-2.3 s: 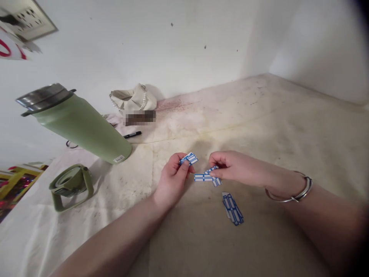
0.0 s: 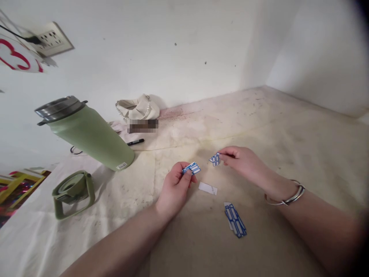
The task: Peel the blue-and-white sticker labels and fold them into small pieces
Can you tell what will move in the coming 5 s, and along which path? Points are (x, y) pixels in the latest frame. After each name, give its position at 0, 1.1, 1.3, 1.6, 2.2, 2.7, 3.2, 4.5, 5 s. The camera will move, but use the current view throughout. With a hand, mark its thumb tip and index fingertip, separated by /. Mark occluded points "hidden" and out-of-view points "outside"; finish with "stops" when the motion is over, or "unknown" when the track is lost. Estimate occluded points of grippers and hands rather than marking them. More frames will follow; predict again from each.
stack of blue-and-white labels: (191, 168) (194, 170) (194, 170) (195, 170) (194, 170) (192, 168) (194, 170) (200, 176) (195, 169)
blue-and-white label strips: (214, 159) (197, 181) (197, 176) hidden hidden hidden hidden hidden hidden
blue-and-white label strip: hidden (229, 163) (229, 163) (229, 163) (229, 163) (226, 164) (219, 166) hidden hidden
left hand: (193, 170)/(194, 172) (195, 171)/(197, 173) (196, 172)/(198, 173) (197, 173)/(197, 174) (198, 174)/(197, 174) (193, 171)/(194, 173) (195, 173)/(196, 174) (203, 180)/(204, 184) (196, 172)/(197, 175)
right hand: (220, 156)/(216, 159) (200, 176)/(202, 178) (201, 171)/(205, 175) (200, 170)/(204, 174) (199, 170)/(200, 174) (230, 164)/(227, 160) (224, 168)/(226, 171) (207, 178)/(210, 179) (213, 192)/(212, 192)

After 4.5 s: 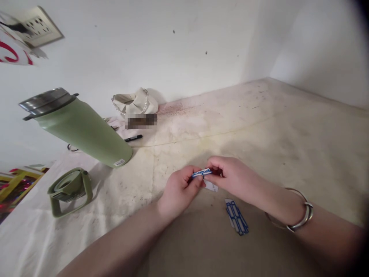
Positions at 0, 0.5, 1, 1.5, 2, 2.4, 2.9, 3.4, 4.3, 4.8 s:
stack of blue-and-white labels: (200, 173) (194, 166) (194, 166) (196, 175) (198, 173) (200, 171) (198, 169) (198, 168) (197, 168) (200, 174)
white-backed label strip: (211, 185) (206, 187) (205, 165) hidden hidden hidden hidden hidden hidden hidden
pile of blue-and-white labels: (237, 217) (237, 217) (237, 217) (237, 217) (237, 217) (237, 217) (237, 217) (237, 220) (223, 187) (205, 180)
left hand: (203, 177)/(204, 181) (195, 168)/(197, 172) (195, 169)/(197, 172) (204, 176)/(204, 179) (199, 175)/(203, 174) (201, 172)/(203, 175) (200, 171)/(199, 173) (198, 170)/(199, 171) (198, 170)/(197, 171) (206, 176)/(205, 179)
right hand: (207, 175)/(210, 176) (213, 189)/(212, 189) (213, 164)/(205, 169) (208, 171)/(194, 175) (210, 170)/(196, 174) (209, 163)/(205, 162) (214, 174)/(219, 176) (232, 204)/(234, 208) (223, 175)/(228, 180) (212, 176)/(214, 183)

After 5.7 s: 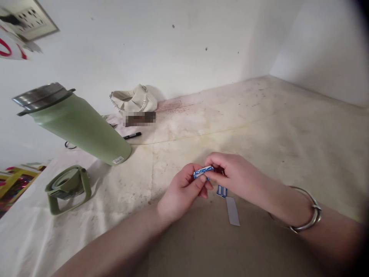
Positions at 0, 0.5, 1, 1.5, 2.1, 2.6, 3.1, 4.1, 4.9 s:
blue-and-white label strip: (222, 191) (222, 191) (222, 191) (222, 188) (204, 180) (202, 178) hidden hidden hidden
white-backed label strip: (233, 211) (233, 211) (233, 211) (233, 211) (233, 211) (233, 211) (233, 211) (231, 183) hidden
blue-and-white label strip: hidden hidden hidden hidden (216, 185) (216, 185) (216, 185) (216, 176) (223, 186)
left hand: (204, 174)/(207, 178) (203, 173)/(205, 174) (198, 169)/(199, 170) (198, 168)/(199, 169) (206, 175)/(206, 176) (205, 175)/(206, 178) (199, 168)/(200, 172) (199, 168)/(200, 172) (206, 174)/(207, 177)
right hand: (207, 173)/(208, 174) (209, 177)/(201, 171) (216, 172)/(211, 162) (228, 181)/(228, 185) (210, 174)/(214, 175) (207, 172)/(208, 174) (216, 176)/(214, 171) (221, 171)/(224, 175) (205, 171)/(199, 170)

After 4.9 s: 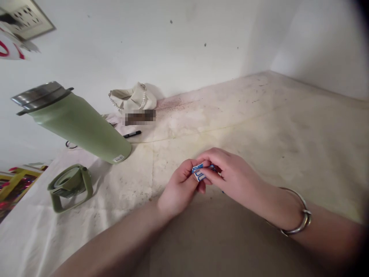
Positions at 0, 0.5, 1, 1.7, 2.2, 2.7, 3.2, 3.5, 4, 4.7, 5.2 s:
blue-and-white label strip: (222, 182) (227, 189) (227, 189) (220, 183) (205, 179) hidden hidden hidden hidden hidden hidden
left hand: (205, 171)/(207, 173) (199, 167)/(206, 173) (200, 166)/(200, 169) (201, 167)/(202, 171) (207, 177)/(208, 178) (201, 170)/(209, 173) (193, 169)/(196, 167) (195, 171)/(196, 170) (195, 172)/(197, 171) stops
right hand: (204, 168)/(198, 167) (203, 166)/(199, 168) (222, 177)/(220, 173) (222, 183)/(222, 190) (210, 177)/(208, 181) (208, 171)/(211, 174) (209, 160)/(209, 154) (206, 174)/(202, 163) (207, 172)/(202, 162) (205, 174)/(200, 163) (206, 168)/(209, 173)

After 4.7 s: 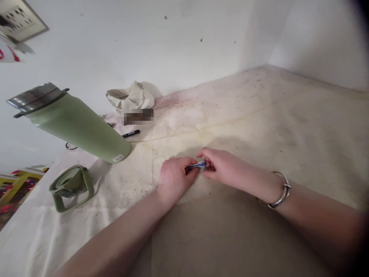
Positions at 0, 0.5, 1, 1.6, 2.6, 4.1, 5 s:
stack of blue-and-white labels: (198, 165) (198, 164) (198, 164) (198, 165) (198, 164) (161, 146) (165, 150)
left hand: (195, 169)/(198, 169) (195, 168)/(197, 168) (194, 167)/(195, 167) (195, 169)/(196, 168) (193, 168)/(193, 170) (162, 151)/(161, 150) (166, 153)/(169, 151)
right hand: (204, 171)/(198, 160) (204, 165)/(208, 170) (204, 167)/(202, 166) (205, 167)/(208, 170) (203, 167)/(205, 167) (232, 132)/(232, 132) (238, 132)/(238, 131)

